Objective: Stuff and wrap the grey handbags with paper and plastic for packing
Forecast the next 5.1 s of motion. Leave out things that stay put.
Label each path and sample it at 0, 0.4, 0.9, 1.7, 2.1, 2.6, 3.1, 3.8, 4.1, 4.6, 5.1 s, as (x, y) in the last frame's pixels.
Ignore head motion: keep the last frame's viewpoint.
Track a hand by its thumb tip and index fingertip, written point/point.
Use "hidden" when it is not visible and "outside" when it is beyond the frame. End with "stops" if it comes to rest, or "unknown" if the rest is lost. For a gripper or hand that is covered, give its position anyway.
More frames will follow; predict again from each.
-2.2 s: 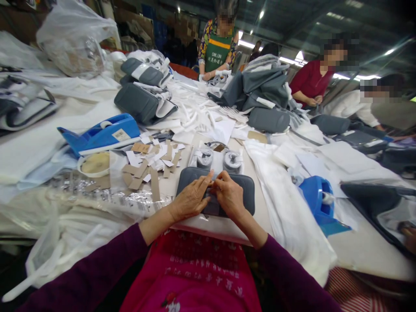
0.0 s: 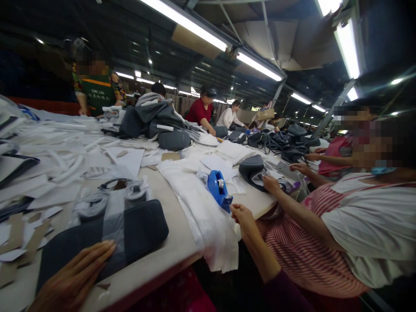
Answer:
grey handbag with wrapped handles: (110, 230) (113, 229) (119, 234) (117, 232) (121, 234) (113, 236) (114, 238) (111, 262) (111, 259) (114, 253) (115, 254)
strip of clear tape: (229, 205) (228, 207) (101, 246) (108, 230) (111, 224) hidden hidden hidden hidden hidden hidden
right hand: (230, 206)/(232, 207) (225, 213)/(225, 216) (108, 238)/(111, 241) unknown

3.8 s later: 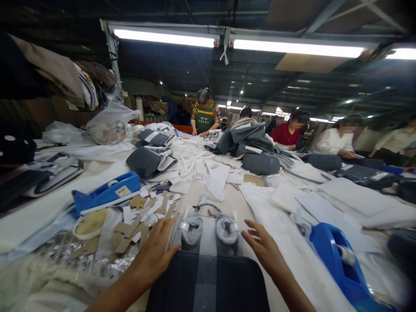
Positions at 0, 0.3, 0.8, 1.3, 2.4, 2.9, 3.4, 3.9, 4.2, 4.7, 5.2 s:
grey handbag with wrapped handles: (208, 267) (208, 263) (209, 258) (209, 259) (210, 263) (208, 263) (208, 268) (210, 282) (213, 284) (220, 281) (226, 280)
small brown cardboard tag: hidden hidden hidden (219, 209) (209, 190) (213, 199) (213, 199) hidden hidden hidden hidden
left hand: (176, 244)/(178, 224) (209, 203)/(215, 198) (226, 208)/(228, 212) (217, 210)/(219, 207) (206, 200)/(210, 201) (203, 191)/(209, 185) (170, 234)/(176, 223) (206, 220)/(213, 212) (220, 220)/(226, 216) (268, 255)/(271, 262) (263, 251)/(261, 264)
right hand: (243, 232)/(243, 223) (237, 199)/(228, 205) (237, 200)/(228, 205) (235, 199)/(226, 205) (235, 200)/(227, 206) (236, 202)/(230, 206) (238, 208)/(236, 211) (259, 209)/(262, 218) (271, 253)/(262, 255) outside/(267, 278) (279, 311)/(272, 273)

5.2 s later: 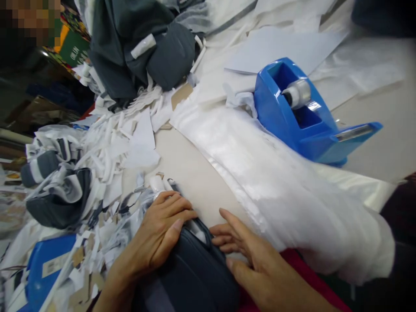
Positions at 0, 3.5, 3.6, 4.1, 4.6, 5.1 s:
grey handbag with wrapped handles: (179, 264) hidden hidden hidden (161, 270) (177, 261)
white foam sheet: hidden hidden hidden (68, 187) (173, 190) (196, 189)
right hand: (229, 261)/(220, 210) (88, 210)/(79, 204) (90, 211)/(81, 205) (85, 177)/(80, 178) unknown

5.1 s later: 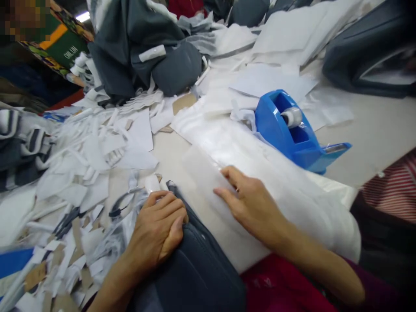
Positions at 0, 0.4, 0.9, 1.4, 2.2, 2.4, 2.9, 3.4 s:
grey handbag with wrapped handles: (182, 264) (177, 266) (174, 267) (177, 271) (183, 273) (175, 274) (139, 237) outside
white foam sheet: (211, 186) (223, 235) (227, 250) (231, 254) (200, 225) hidden hidden hidden
left hand: (181, 216)/(186, 227) (176, 216)/(185, 228) (172, 220)/(180, 230) (186, 235)/(200, 230) (194, 236)/(203, 230) (202, 228)/(204, 230) (192, 227)/(198, 214) outside
right hand: (216, 189)/(215, 181) (211, 224)/(190, 210) (183, 223)/(172, 220) (254, 257)/(230, 262) (208, 243)/(209, 253) (232, 226)/(208, 236) unknown

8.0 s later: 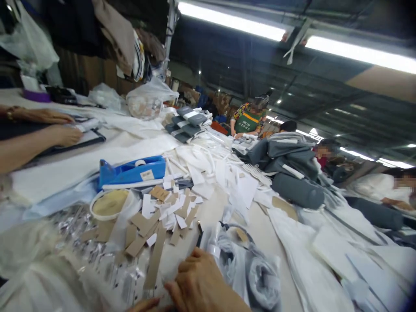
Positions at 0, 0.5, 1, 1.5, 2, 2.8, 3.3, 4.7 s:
grey handbag with wrapped handles: (237, 282) (232, 261) (233, 262) outside outside outside outside outside
white foam sheet: hidden hidden hidden outside outside outside hidden (178, 283)

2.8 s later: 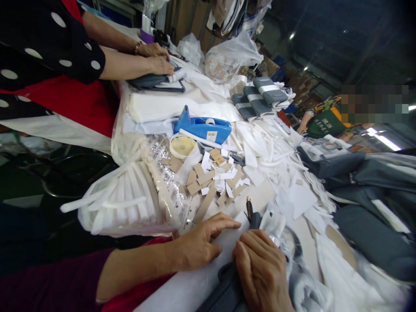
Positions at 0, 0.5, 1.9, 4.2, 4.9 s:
grey handbag with wrapped handles: (254, 282) (238, 293) (264, 292) (362, 129) (288, 130)
white foam sheet: (195, 277) hidden (230, 236) hidden hidden
right hand: (241, 247)/(239, 269) (227, 233)/(228, 255) (229, 252)/(240, 265) unknown

